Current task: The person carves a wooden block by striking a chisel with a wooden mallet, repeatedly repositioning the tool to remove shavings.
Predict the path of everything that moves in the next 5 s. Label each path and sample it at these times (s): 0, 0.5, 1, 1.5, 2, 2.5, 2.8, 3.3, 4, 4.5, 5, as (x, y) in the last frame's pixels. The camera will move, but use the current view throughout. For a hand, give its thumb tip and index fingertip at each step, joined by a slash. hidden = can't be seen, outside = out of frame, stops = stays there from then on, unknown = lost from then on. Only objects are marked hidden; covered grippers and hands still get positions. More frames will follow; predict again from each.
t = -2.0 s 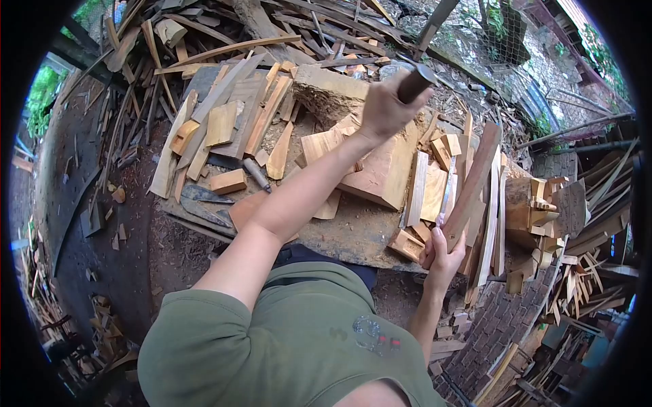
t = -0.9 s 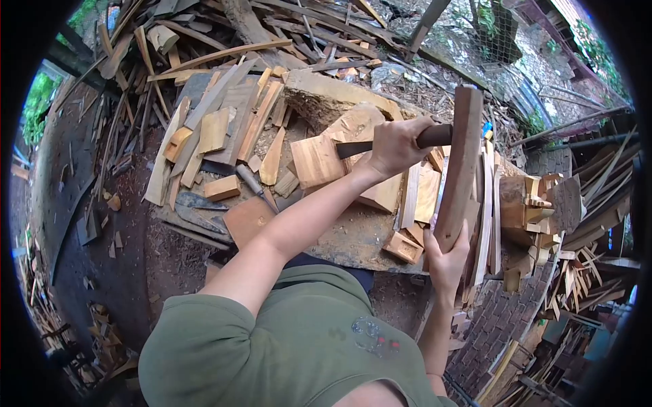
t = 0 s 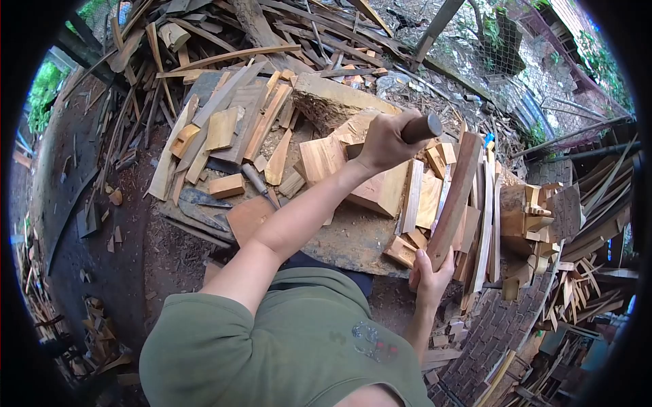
chisel with dark wooden handle: (395, 137) (399, 147) (401, 142) (400, 141) (361, 98) (366, 97) (396, 131) (398, 134) (350, 94) (393, 133) (398, 143)
long wooden mallet stick: (453, 203) (492, 181) (517, 180) (468, 169) (456, 180) (450, 191) (530, 178) (500, 165) (462, 186) (469, 197) (466, 170)
left hand: (427, 136)/(423, 125) (430, 151)/(429, 139) (430, 143)/(428, 129) (432, 140)/(431, 127) (389, 76)/(385, 79) (396, 77)/(388, 78) (429, 124)/(425, 114) (432, 129)/(428, 119) (377, 63)/(371, 71) (429, 129)/(423, 119) (427, 143)/(426, 129)
right hand: (422, 250)/(431, 243) (447, 239)/(459, 222) (462, 229)/(474, 215) (438, 229)/(459, 212) (425, 233)/(440, 220) (421, 235)/(434, 224) (480, 219)/(489, 207) (452, 217)/(464, 205) (436, 229)/(441, 224) (439, 240)/(445, 235) (434, 238)/(452, 220)

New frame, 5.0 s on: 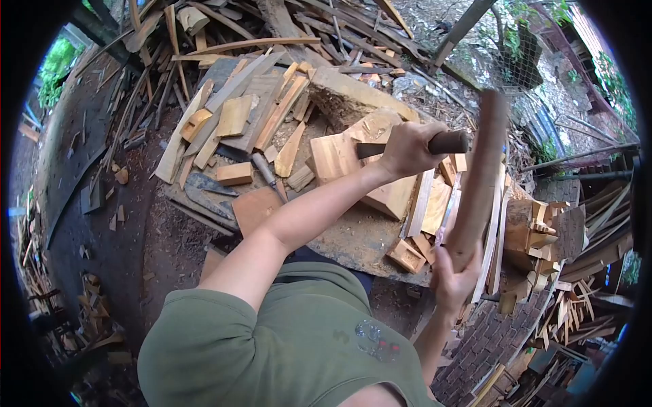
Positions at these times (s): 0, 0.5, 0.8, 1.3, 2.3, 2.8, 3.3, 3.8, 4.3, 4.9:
chisel with dark wooden handle: (414, 147) (413, 149) (386, 111) (334, 112) (333, 156) (338, 166) (340, 170) (338, 167) (341, 162) (332, 158)
long wooden mallet stick: (480, 181) (495, 180) (499, 186) (479, 207) (411, 173) (327, 207) (309, 215) (307, 212) (320, 190) (397, 191)
left hand: (443, 150)/(444, 136) (445, 153)/(444, 139) (422, 93)/(414, 87) (349, 80)/(324, 81) (360, 160)/(353, 159) (347, 173)/(339, 173) (350, 179)/(346, 178) (349, 174)/(342, 176) (346, 166)/(342, 169) (342, 148)/(334, 150)
right hand: (441, 247)/(461, 230) (441, 232)/(467, 219) (444, 239)/(463, 222) (433, 258)/(453, 244) (387, 259)/(415, 233) (362, 272)/(383, 251) (360, 285)/(384, 261) (356, 281)/(381, 256) (361, 251)/(383, 235) (383, 247)/(401, 235)

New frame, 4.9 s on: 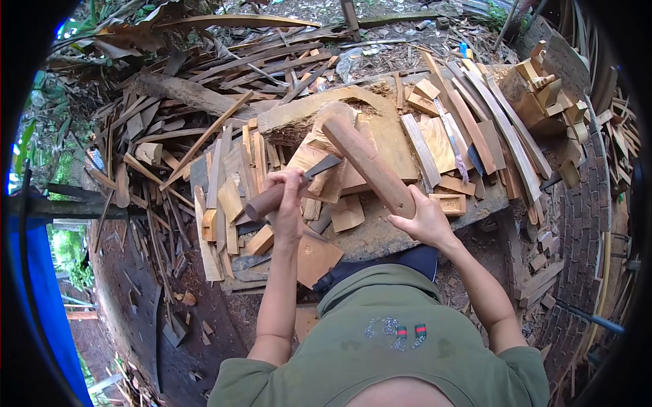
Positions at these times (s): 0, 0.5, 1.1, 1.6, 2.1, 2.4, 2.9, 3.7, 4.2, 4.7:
chisel with dark wooden handle: (289, 186) (279, 169) (289, 173) (284, 179) (285, 175) (287, 173) (265, 155) (294, 88) (318, 79) (328, 81)
long wooden mallet stick: (370, 166) (371, 162) (251, 220) (264, 233) (286, 198) (280, 201) (374, 150) (390, 141) (385, 134) (389, 123)
left hand: (290, 174)/(287, 179) (286, 155)/(283, 160) (301, 160)/(296, 165) (290, 169)/(287, 174) (284, 167)/(282, 172) (287, 166)/(286, 170) (260, 140)/(257, 146) (269, 49)/(288, 59) (306, 45)/(327, 64) (334, 54)/(339, 73)
right hand: (392, 219)/(404, 197) (391, 214)/(402, 190) (349, 243)/(352, 214) (348, 251)/(355, 229) (349, 227)/(362, 203) (349, 227)/(359, 202) (393, 211)/(405, 186) (399, 196)/(411, 177) (394, 185)/(404, 168) (398, 174)/(409, 159)

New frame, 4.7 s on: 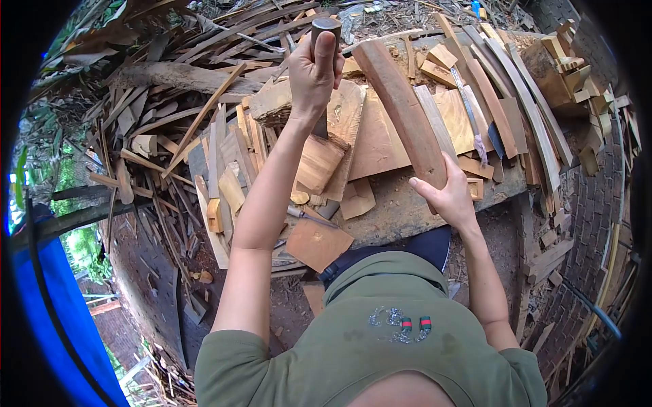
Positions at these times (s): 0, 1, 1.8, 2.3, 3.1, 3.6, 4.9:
chisel with dark wooden handle: (322, 73) (336, 78) (305, 87) (309, 86) (328, 81) (332, 86) (297, 91)
long wooden mallet stick: (403, 115) (455, 55) (456, 98) (427, 103) (375, 59) (456, 68) (421, 107)
left hand: (327, 37)/(337, 57) (367, 60)/(354, 55) (323, 52)/(318, 68) (329, 53)/(323, 68) (355, 64)/(344, 62) (356, 74)/(347, 66) (307, 56)/(303, 67)
right hand: (414, 181)/(426, 158) (446, 123)/(448, 81) (453, 172)/(446, 144) (428, 174)/(435, 147) (430, 131)/(450, 41) (440, 149)/(480, 52) (430, 183)/(454, 128)

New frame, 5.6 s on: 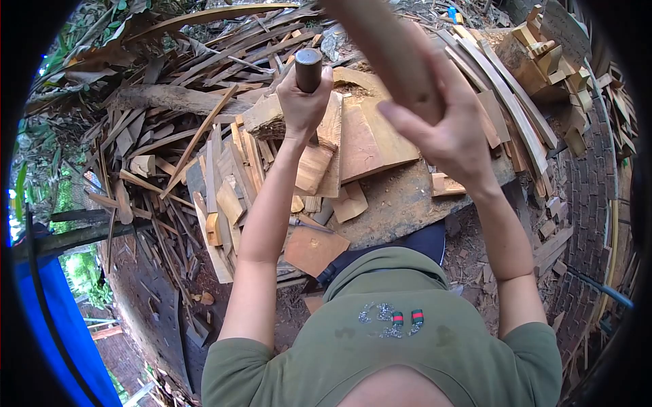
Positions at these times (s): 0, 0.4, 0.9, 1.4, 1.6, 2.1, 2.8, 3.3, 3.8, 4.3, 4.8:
chisel with dark wooden handle: (309, 90) (313, 85) (322, 93) (272, 101) (283, 101) (311, 96) (313, 90) (264, 128) (264, 163) (276, 166) (285, 178)
long wooden mallet stick: (385, 46) (334, 52) (360, 53) (385, 80) (388, 82) (421, 49) (338, 64) (403, 100) (413, 117) (347, 120) (247, 241)
left hand: (328, 71)/(320, 75) (333, 65)/(327, 64) (344, 78)/(338, 77) (278, 70)/(272, 80) (294, 71)/(289, 79) (328, 82)/(324, 87) (331, 79)/(324, 81) (238, 91)/(240, 105) (267, 157)/(237, 148) (298, 154)/(293, 159) (307, 163)/(301, 173)
right hand: (385, 114)/(401, 34) (380, 116)/(380, 51) (389, 127)/(396, 60) (398, 142)/(413, 91) (402, 142)/(417, 94) (403, 111)/(429, 27) (382, 132)/(387, 61) (412, 164)/(429, 116) (418, 172)/(437, 131) (376, 204)/(401, 124) (334, 251)/(292, 216)

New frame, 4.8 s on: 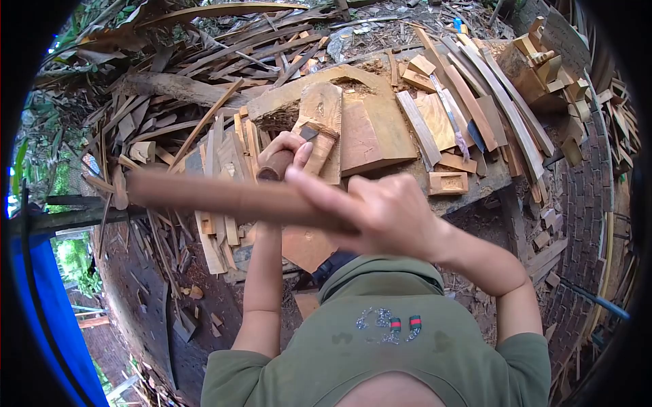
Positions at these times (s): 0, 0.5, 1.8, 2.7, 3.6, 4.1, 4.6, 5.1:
chisel with dark wooden handle: (287, 155) (277, 158) (257, 118) (276, 90) (291, 88) (309, 72) (310, 71) (269, 108)
long wooden mallet stick: (247, 200) (235, 215) (390, 108) (390, 110) (381, 107) (371, 37) (341, 41) (386, 89)
left hand: (310, 142)/(304, 151) (292, 147)/(286, 155) (221, 107)/(243, 104) (282, 66)/(281, 71) (301, 58)/(300, 72) (325, 55)/(319, 55) (329, 57)/(321, 54) (270, 80)/(263, 81)
right hand: (333, 222)/(295, 174) (326, 235)/(285, 186) (402, 170)/(422, 120) (398, 168)/(417, 123) (394, 163)/(409, 116) (375, 81)/(387, 15) (376, 94)/(381, 36) (397, 142)/(415, 98)

